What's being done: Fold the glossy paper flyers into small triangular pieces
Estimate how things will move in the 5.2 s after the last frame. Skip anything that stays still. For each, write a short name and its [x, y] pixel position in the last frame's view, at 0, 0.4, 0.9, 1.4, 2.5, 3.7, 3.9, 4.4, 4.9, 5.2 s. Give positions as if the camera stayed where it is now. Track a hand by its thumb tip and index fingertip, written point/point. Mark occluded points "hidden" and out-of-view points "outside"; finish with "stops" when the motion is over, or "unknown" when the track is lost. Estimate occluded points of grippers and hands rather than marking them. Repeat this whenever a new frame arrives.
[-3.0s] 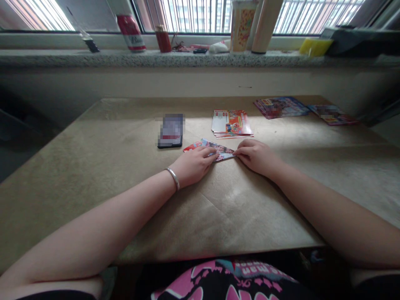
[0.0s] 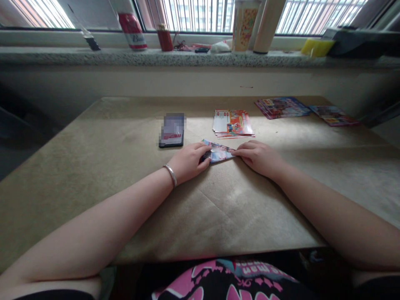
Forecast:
left hand: [210, 159]/[212, 151] [213, 163]/[222, 158] [213, 163]/[223, 158] [213, 163]/[222, 158] [222, 168]/[228, 155] [223, 170]/[230, 156] stops
right hand: [240, 155]/[231, 156] [238, 157]/[227, 157] [239, 157]/[225, 158] [240, 157]/[226, 158] [241, 159]/[232, 159] [243, 159]/[237, 160] [245, 159]/[240, 161] [251, 160]/[246, 162] [246, 158]/[240, 160] [244, 160]/[240, 161]

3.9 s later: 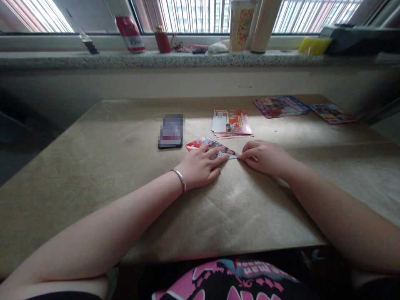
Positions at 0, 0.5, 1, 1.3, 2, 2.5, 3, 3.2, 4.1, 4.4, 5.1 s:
glossy red and blue folded flyer: [216, 147] [216, 147] [216, 147] [217, 147] [216, 147] [217, 148] [213, 149] [213, 149] [213, 150] [214, 149] [222, 156]
left hand: [222, 170]/[229, 156] [222, 169]/[229, 156] [222, 170]/[229, 156] [222, 170]/[230, 155] [221, 172]/[229, 156] [220, 173]/[225, 157] [209, 175]/[213, 163] [205, 172]/[205, 166] [205, 164]/[205, 157] [209, 160]/[204, 162] [220, 163]/[214, 162]
right hand: [244, 159]/[239, 161] [250, 159]/[245, 162] [245, 158]/[238, 160] [243, 159]/[239, 160] [238, 162]/[233, 161] [236, 161]/[233, 163] [236, 160]/[233, 162] [236, 160]/[233, 163] [233, 161]/[233, 161] [231, 159]/[230, 159] [229, 162]/[229, 164]

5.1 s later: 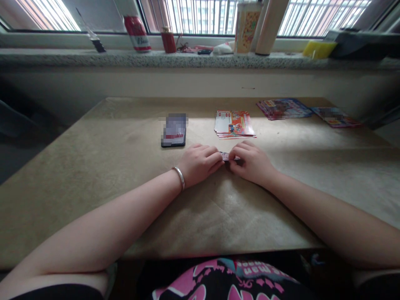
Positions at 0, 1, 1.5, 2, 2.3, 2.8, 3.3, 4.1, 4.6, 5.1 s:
glossy red and blue folded flyer: [225, 156] [220, 153] [218, 150] [217, 147] [220, 151] [223, 153] [221, 153] [221, 149] [222, 148] [218, 158]
left hand: [223, 162]/[217, 162] [216, 154]/[210, 155] [212, 150]/[208, 151] [209, 148]/[205, 150] [214, 152]/[210, 152] [218, 157]/[221, 158] [217, 156]/[217, 157] [207, 152]/[208, 153] [200, 148]/[200, 150] [209, 159]/[209, 158]
right hand: [232, 162]/[232, 164] [242, 158]/[242, 159] [249, 155]/[248, 156] [253, 148]/[252, 148] [240, 155]/[239, 157] [232, 159]/[233, 163] [229, 161]/[229, 163] [240, 158]/[240, 160] [247, 156]/[246, 159] [239, 159]/[238, 161]

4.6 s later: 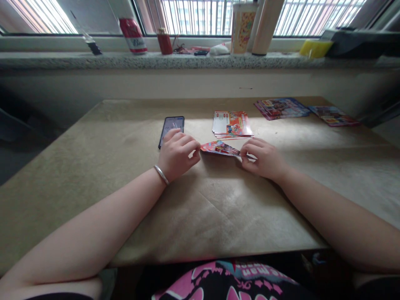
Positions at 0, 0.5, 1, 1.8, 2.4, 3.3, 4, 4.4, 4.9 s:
glossy red and blue folded flyer: [219, 149] [216, 159] [216, 158] [217, 159] [219, 158] stops
left hand: [197, 149]/[197, 152] [207, 160]/[207, 160] [207, 162]/[205, 160] [207, 162]/[208, 162] [210, 163]/[217, 150] [210, 165]/[218, 155] [211, 167]/[216, 157] [212, 169]/[217, 152] [213, 167]/[215, 154]
right hand: [245, 157]/[243, 160] [237, 160]/[235, 162] [239, 160]/[238, 161] [236, 158]/[232, 152] [233, 156]/[230, 150] [232, 157]/[231, 154] [236, 162]/[236, 149] [236, 162]/[239, 131] [233, 166]/[233, 154]

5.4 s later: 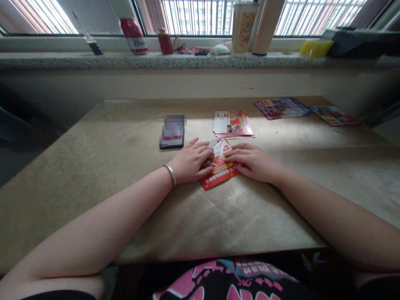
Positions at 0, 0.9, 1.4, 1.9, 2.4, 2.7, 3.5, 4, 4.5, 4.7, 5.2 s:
glossy red and blue folded flyer: [219, 163] [219, 164] [217, 163] [217, 162] [216, 155] [217, 151] stops
left hand: [214, 169]/[215, 158] [212, 174]/[214, 151] [210, 171]/[212, 151] [204, 166]/[212, 158] [199, 172]/[204, 162] [196, 157]/[192, 160] [204, 161]/[214, 162] [188, 156]/[194, 162] [193, 159]/[190, 159] [195, 158]/[197, 150] [198, 152]/[204, 143]
right hand: [236, 167]/[226, 163] [240, 171]/[231, 161] [238, 167]/[229, 165] [238, 165]/[229, 163] [237, 164]/[233, 164] [238, 158]/[241, 161] [234, 156]/[234, 153] [243, 156]/[236, 155] [246, 156]/[234, 150] [243, 154]/[234, 150] [241, 154]/[238, 156]

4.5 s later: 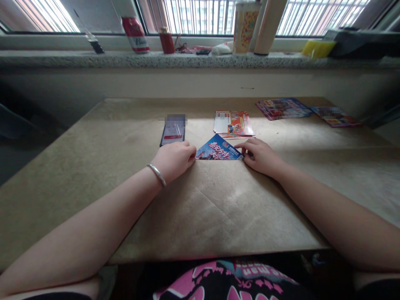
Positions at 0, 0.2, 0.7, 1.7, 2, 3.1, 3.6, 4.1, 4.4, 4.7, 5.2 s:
glossy red and blue folded flyer: [217, 149] [217, 147] [218, 150] [221, 157] [222, 157] [221, 152] [219, 148] stops
left hand: [194, 158]/[190, 159] [196, 158]/[197, 149] [199, 151]/[204, 142] [206, 167]/[214, 166] [209, 174]/[220, 163] [217, 171]/[217, 168] [211, 163]/[212, 162] [209, 160]/[205, 158] [212, 161]/[211, 160] [215, 165]/[218, 161] [210, 163]/[216, 160]
right hand: [246, 155]/[235, 150] [243, 154]/[234, 150] [241, 154]/[239, 156] [241, 167]/[235, 166] [240, 167]/[235, 167] [240, 165]/[238, 167] [237, 161]/[236, 160] [235, 161]/[228, 162] [235, 159]/[226, 160] [235, 160]/[225, 158] [235, 160]/[228, 160]

